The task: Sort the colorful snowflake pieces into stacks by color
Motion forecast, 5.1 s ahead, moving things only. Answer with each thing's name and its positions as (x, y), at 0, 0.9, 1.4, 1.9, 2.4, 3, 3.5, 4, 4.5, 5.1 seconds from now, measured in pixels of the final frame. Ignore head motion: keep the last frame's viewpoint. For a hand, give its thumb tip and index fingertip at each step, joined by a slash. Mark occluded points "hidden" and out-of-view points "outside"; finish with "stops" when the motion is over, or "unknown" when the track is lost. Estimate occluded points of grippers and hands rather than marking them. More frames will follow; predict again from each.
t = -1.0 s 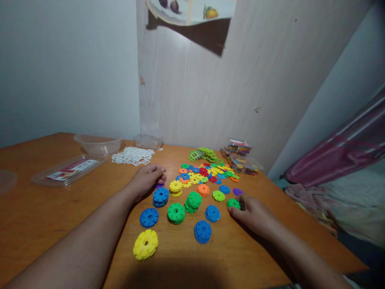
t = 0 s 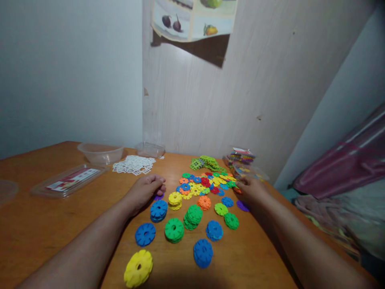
green snowflake piece: hidden (234, 210) (233, 222) stops
right hand: (237, 184)/(239, 186) (240, 217)/(234, 211) (238, 200)/(240, 200) (239, 187)/(243, 192) (242, 185)/(244, 191) (225, 201)/(231, 205) (214, 187)/(218, 193) (205, 191)/(215, 192) (201, 190)/(212, 192) (201, 192)/(209, 191)

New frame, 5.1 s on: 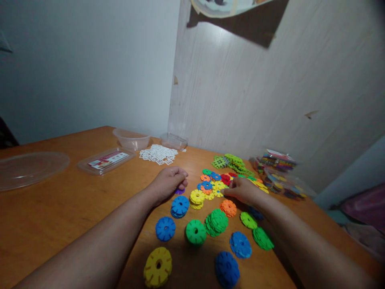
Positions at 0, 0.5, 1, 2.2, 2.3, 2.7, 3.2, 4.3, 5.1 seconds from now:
lime green snowflake piece: hidden hidden (226, 180) (247, 216) (247, 216) (250, 219) stops
left hand: (189, 175)/(187, 178) (189, 175)/(187, 179) (189, 175)/(186, 179) (190, 175)/(187, 178) (189, 175)/(187, 178) (189, 175)/(187, 178) (190, 175)/(187, 178) (187, 172)/(185, 175) (176, 164)/(180, 168)
right hand: (223, 192)/(232, 193) (223, 190)/(225, 185) (230, 179)/(232, 184) (249, 230)/(248, 216) (249, 228)/(249, 217) (244, 199)/(244, 197) (231, 182)/(234, 178) (229, 182)/(236, 182) (188, 179)/(191, 177)

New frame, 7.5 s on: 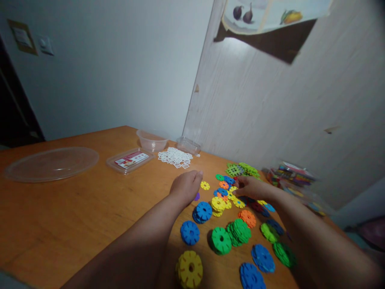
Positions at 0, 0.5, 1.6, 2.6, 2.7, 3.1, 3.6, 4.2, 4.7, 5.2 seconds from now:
yellow snowflake piece: (233, 191) (210, 185) (209, 196) (209, 196) (209, 196) (209, 196) (209, 196) hidden hidden hidden
yellow snowflake piece: hidden hidden hidden (239, 204) (239, 204) (238, 202) (235, 194) (210, 192) stops
left hand: (204, 173)/(202, 185) (198, 170)/(196, 182) (198, 171)/(195, 182) (205, 194)/(209, 192) (205, 194)/(209, 192) (205, 193)/(208, 192) (201, 189)/(206, 189) stops
right hand: (235, 194)/(240, 190) (212, 183)/(218, 185) (223, 188)/(224, 187) (232, 191)/(231, 189) (235, 191)/(234, 189) (238, 207)/(247, 202) (236, 193)/(243, 193) (215, 192)/(219, 195) (228, 207)/(223, 197) (230, 207)/(227, 198)

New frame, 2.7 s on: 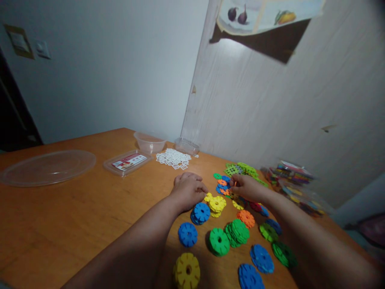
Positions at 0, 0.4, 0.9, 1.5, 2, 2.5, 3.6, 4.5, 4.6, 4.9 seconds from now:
yellow snowflake piece: (238, 205) (237, 202) (233, 195) (209, 193) (208, 196) (208, 196) hidden hidden hidden hidden
yellow snowflake piece: hidden hidden hidden hidden hidden (222, 199) (207, 194) stops
left hand: (204, 195)/(207, 192) (203, 194)/(207, 193) (199, 190)/(204, 190) (201, 189)/(205, 190) (199, 189)/(204, 190) (200, 191)/(205, 189) (206, 203)/(205, 191) (197, 188)/(201, 184) stops
right hand: (234, 191)/(233, 190) (237, 208)/(245, 202) (235, 194)/(242, 193) (213, 193)/(217, 196) (227, 208)/(221, 198) (229, 207)/(226, 198) (212, 194)/(212, 192) (228, 195)/(232, 192) (229, 199)/(232, 193) (232, 197)/(237, 192)

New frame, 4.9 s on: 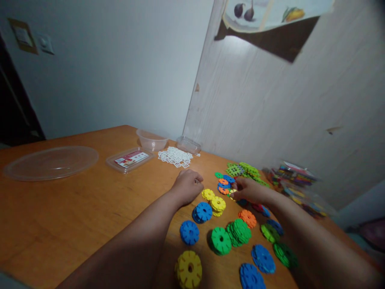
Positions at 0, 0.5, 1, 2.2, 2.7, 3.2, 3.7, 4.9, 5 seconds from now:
yellow snowflake piece: (232, 194) (218, 191) (209, 194) stops
orange snowflake piece: (224, 190) (224, 190) (224, 190) (252, 204) (248, 217) (248, 217) (248, 217) hidden hidden
orange snowflake piece: hidden hidden hidden hidden hidden hidden (242, 182) (248, 216) (248, 216)
right hand: (234, 196)/(238, 192) (220, 186)/(225, 190) (223, 182)/(228, 185) (256, 198)/(262, 207) (254, 200)/(260, 206) (235, 184)/(239, 183) (245, 182)/(246, 184) (238, 187)/(239, 183) (239, 187)/(239, 184)

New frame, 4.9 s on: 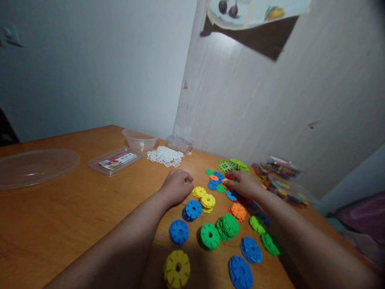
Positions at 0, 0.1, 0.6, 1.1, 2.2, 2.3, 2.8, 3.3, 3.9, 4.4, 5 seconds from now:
orange snowflake piece: hidden hidden hidden hidden hidden hidden hidden (226, 185) (234, 186) (239, 211) (239, 211)
right hand: (229, 183)/(229, 179) (229, 183)/(230, 181) (228, 183)/(227, 179) (228, 177)/(233, 183) (239, 191)/(236, 190) (240, 191)/(232, 186) (230, 186)/(228, 184) (229, 189)/(227, 187) (239, 183)/(244, 189) (243, 200)/(249, 204) (215, 180)/(215, 180)

